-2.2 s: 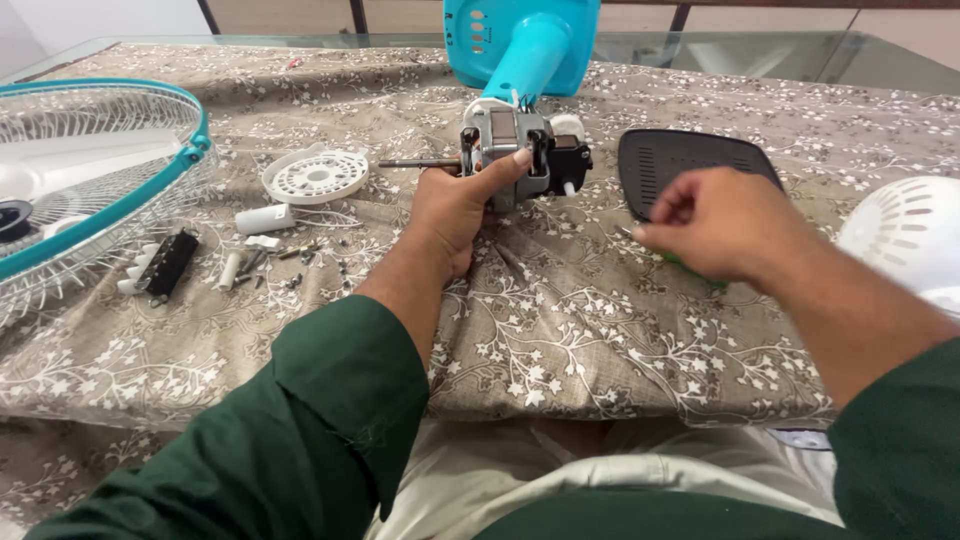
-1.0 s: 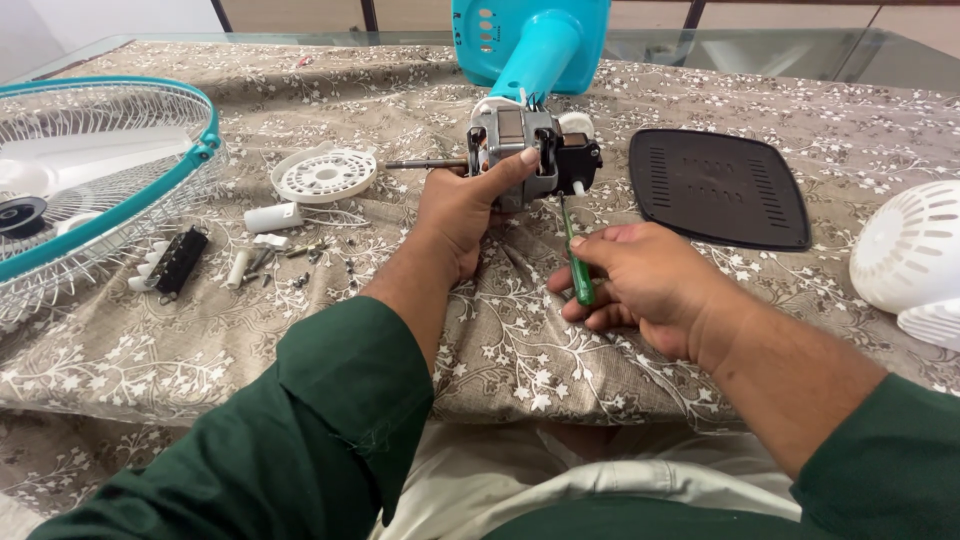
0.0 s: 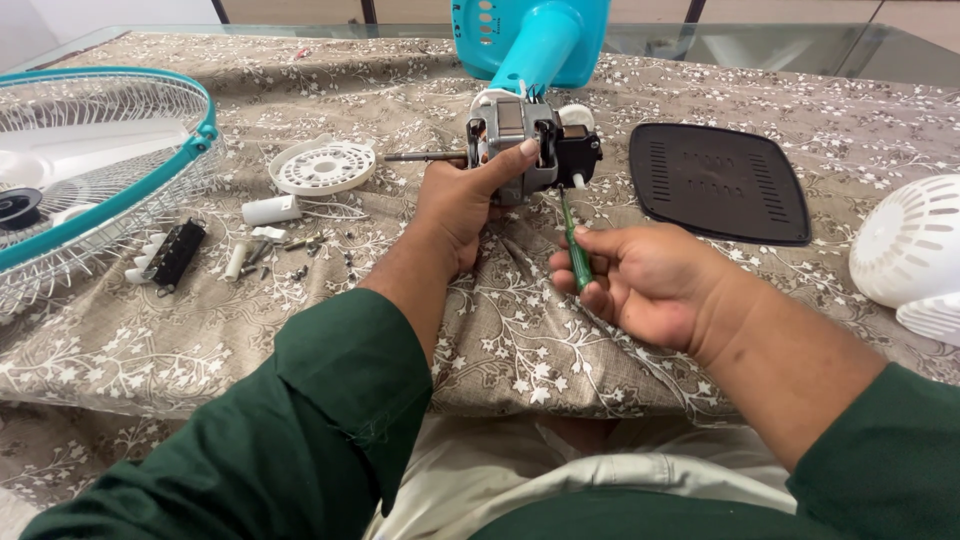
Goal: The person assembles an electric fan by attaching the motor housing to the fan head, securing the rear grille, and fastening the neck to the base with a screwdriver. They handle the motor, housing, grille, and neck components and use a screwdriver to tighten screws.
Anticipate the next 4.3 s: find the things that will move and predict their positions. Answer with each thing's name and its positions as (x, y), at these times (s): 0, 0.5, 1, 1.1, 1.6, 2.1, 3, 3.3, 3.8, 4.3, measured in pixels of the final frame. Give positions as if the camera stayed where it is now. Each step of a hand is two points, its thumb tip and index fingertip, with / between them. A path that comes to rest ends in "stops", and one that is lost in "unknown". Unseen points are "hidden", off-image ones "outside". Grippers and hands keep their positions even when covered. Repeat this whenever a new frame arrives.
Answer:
green-handled screwdriver: (574, 249) (572, 241) (572, 240) (569, 249) (615, 212) (612, 214) (616, 199) (616, 217) (658, 139) (660, 141)
fan motor on teal stand: (519, 138) (518, 136) (518, 135) (518, 135) (520, 136) (521, 136) (520, 133) (524, 139) (540, 151) (544, 155)
left hand: (529, 151)/(521, 157) (528, 146)/(520, 154) (529, 146)/(519, 156) (531, 147)/(518, 156) (531, 151)/(521, 157) (532, 153)/(522, 161) (533, 149)/(522, 159) (541, 155)/(523, 154) (554, 178)/(535, 168) (555, 178)/(536, 181)
right hand: (583, 230)/(563, 247) (583, 231)/(562, 247) (583, 229)/(561, 245) (577, 232)/(554, 250) (614, 203)/(609, 219) (613, 203)/(609, 219) (632, 188)/(604, 200) (630, 210)/(605, 227) (628, 143)/(623, 158) (614, 156)/(632, 160)

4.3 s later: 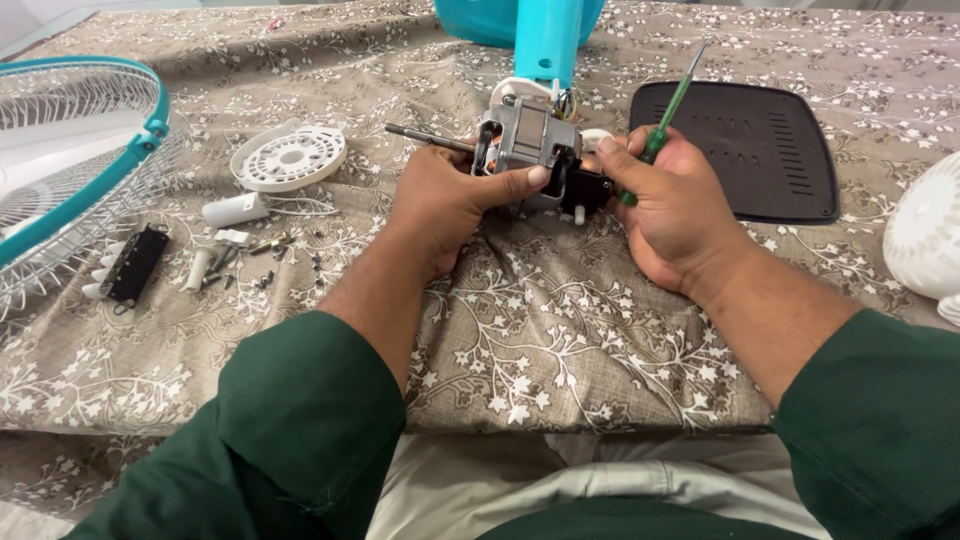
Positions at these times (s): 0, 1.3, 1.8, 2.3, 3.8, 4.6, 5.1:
green-handled screwdriver: (665, 123) (641, 127) (478, 300) (330, 260) (163, 281) stops
fan motor on teal stand: (530, 145) (513, 158) stops
small metal screws: hidden hidden hidden hidden hidden (575, 248) (730, 243)
left hand: (540, 176)/(521, 176) (452, 316)/(412, 252) (427, 331)/(426, 281) (261, 303)/(280, 282) (294, 288)/(289, 295) (555, 244)/(561, 228) (687, 226)/(700, 211)
right hand: (610, 143)/(631, 147) (589, 170)/(617, 170) (475, 337)/(495, 293) (440, 328)/(445, 260) (447, 312)/(466, 296) (611, 195)/(551, 222) (806, 180)/(691, 205)

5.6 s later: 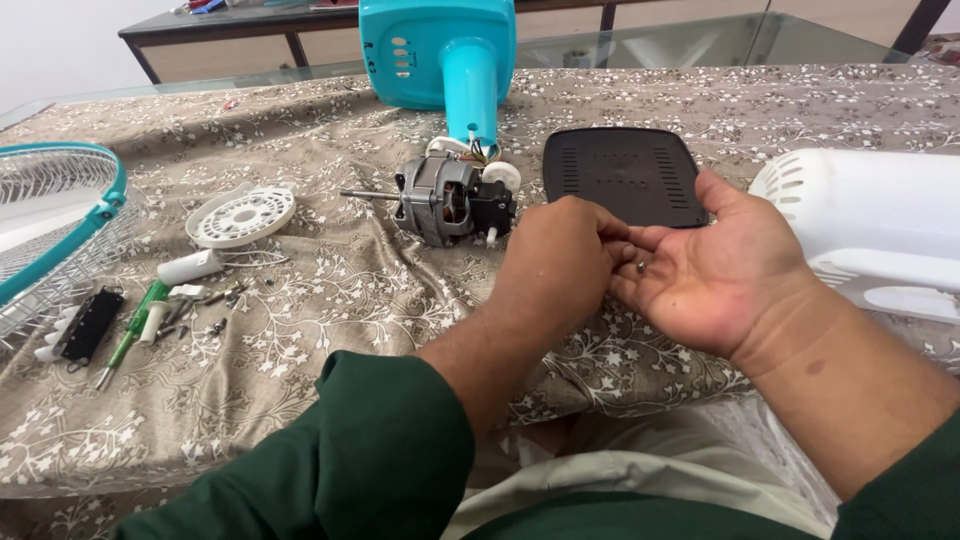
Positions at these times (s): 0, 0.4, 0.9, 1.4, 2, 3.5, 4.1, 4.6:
small metal screws: (639, 267) (641, 273) (636, 221) (408, 268) (180, 314) hidden hidden hidden
left hand: (621, 247)/(628, 238) (615, 250)/(611, 253) (569, 205)/(590, 220) (396, 232)/(412, 233) (76, 264)/(174, 265) (396, 212)/(381, 152) (384, 215)/(371, 193) (388, 219)/(377, 205)
right hand: (704, 171)/(593, 221) (706, 176)/(597, 232) (724, 128)/(620, 173) (464, 189)/(443, 214) (343, 366)/(355, 330) (490, 248)/(529, 146) (511, 225)/(523, 148) (515, 229)/(531, 145)

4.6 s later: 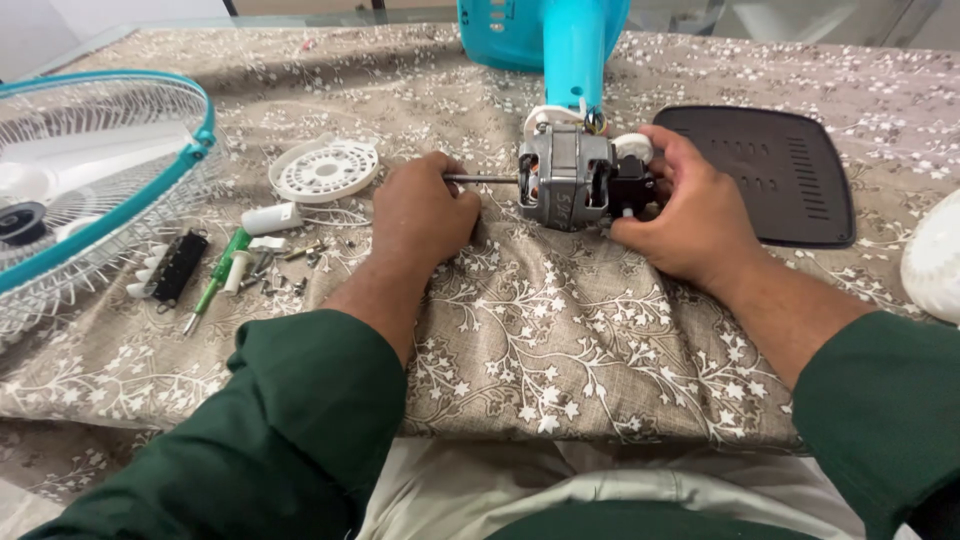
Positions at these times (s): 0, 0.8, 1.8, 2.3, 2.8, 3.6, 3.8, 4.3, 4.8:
fan motor on teal stand: (570, 171) (681, 231) (681, 231) (681, 231) (681, 231) (681, 231) (681, 231) (574, 183) (568, 179)
white plastic motor housing: (934, 261) (934, 261) (934, 261) (934, 261) outside (737, 211) (741, 214) (929, 159) (869, 166)
left hand: (471, 197)/(459, 180) (439, 174)/(454, 156) (563, 214)/(565, 189) (620, 214)/(618, 192) (740, 277)/(714, 232) (683, 266)/(639, 293) (660, 229)/(640, 317) (502, 182)/(498, 170) (505, 179)/(495, 191)
right hand: (615, 226)/(649, 130) (724, 252)/(730, 238) (768, 222)/(790, 215) (886, 303)/(913, 153) outside outside/(808, 131) (837, 305)/(866, 135) outside/(912, 163) outside/(869, 160)

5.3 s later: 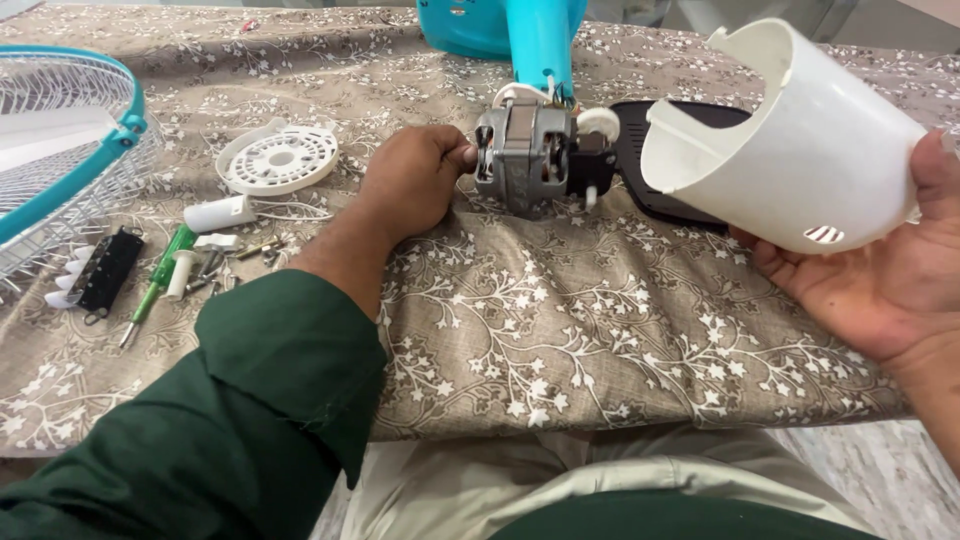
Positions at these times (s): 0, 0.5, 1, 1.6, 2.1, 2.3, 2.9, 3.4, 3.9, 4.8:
fan motor on teal stand: (528, 150) (528, 123) (533, 122) (542, 116) (548, 56) (548, 52) (551, 57) (563, 54) stops
white plastic motor housing: (792, 147) (676, 143) (636, 136) (684, 140) (561, 154) (555, 149) (562, 153) (576, 156) (600, 159) (622, 162)
left hand: (472, 148)/(467, 164) (472, 126)/(469, 138) (475, 124)/(470, 143) (479, 121)/(474, 136) (487, 149)/(495, 146) (489, 152)/(497, 147) (487, 160)/(491, 155) (460, 138)/(457, 108) (566, 66)/(579, 78) (540, 92)/(533, 92)
right hand: (935, 142)/(791, 139) (790, 90)/(728, 115) (743, 71)/(680, 118) (794, 83)/(716, 131) (643, 173)/(644, 155) (634, 151)/(633, 138) (641, 151)/(630, 158) (618, 155)/(652, 133) (624, 162)/(666, 134) (616, 174)/(676, 133)

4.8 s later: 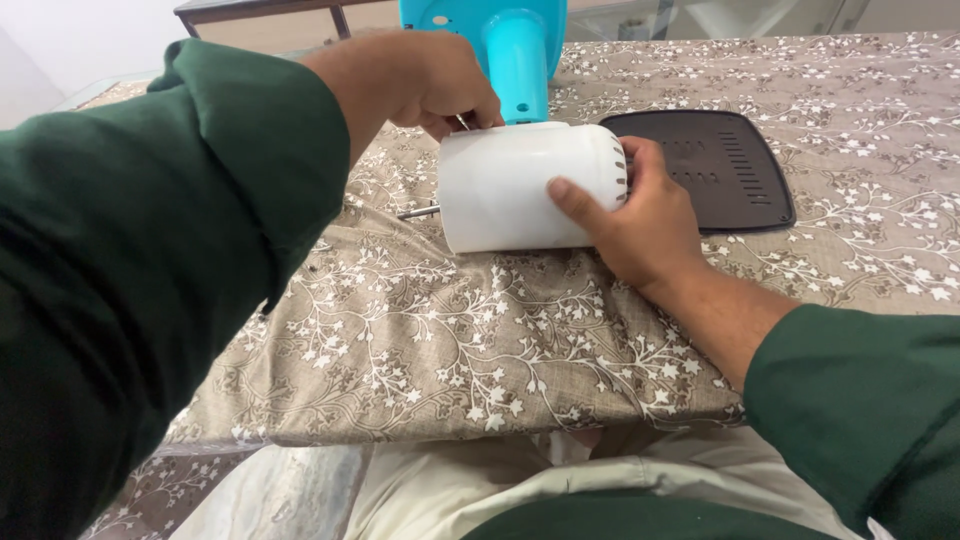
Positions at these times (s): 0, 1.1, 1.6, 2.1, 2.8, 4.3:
fan motor on teal stand: (519, 87) (519, 87) (519, 87) (519, 87) (488, 98) (482, 92)
white plastic motor housing: (528, 186) (528, 181) (532, 183) (532, 181) (510, 188) (506, 187)
round white perforated cover: (282, 202) (282, 202) (282, 202) (282, 202) (282, 202) (294, 106)
left hand: (493, 123)/(490, 123) (503, 119)/(513, 112) (518, 117)/(496, 79) (432, 187)/(438, 207) (444, 200)/(435, 201) (254, 140)/(247, 139)
right hand: (557, 193)/(622, 149) (544, 195)/(621, 139) (548, 186)/(622, 143) (548, 185)/(630, 137) (518, 247)/(485, 145) (495, 248)/(484, 153)

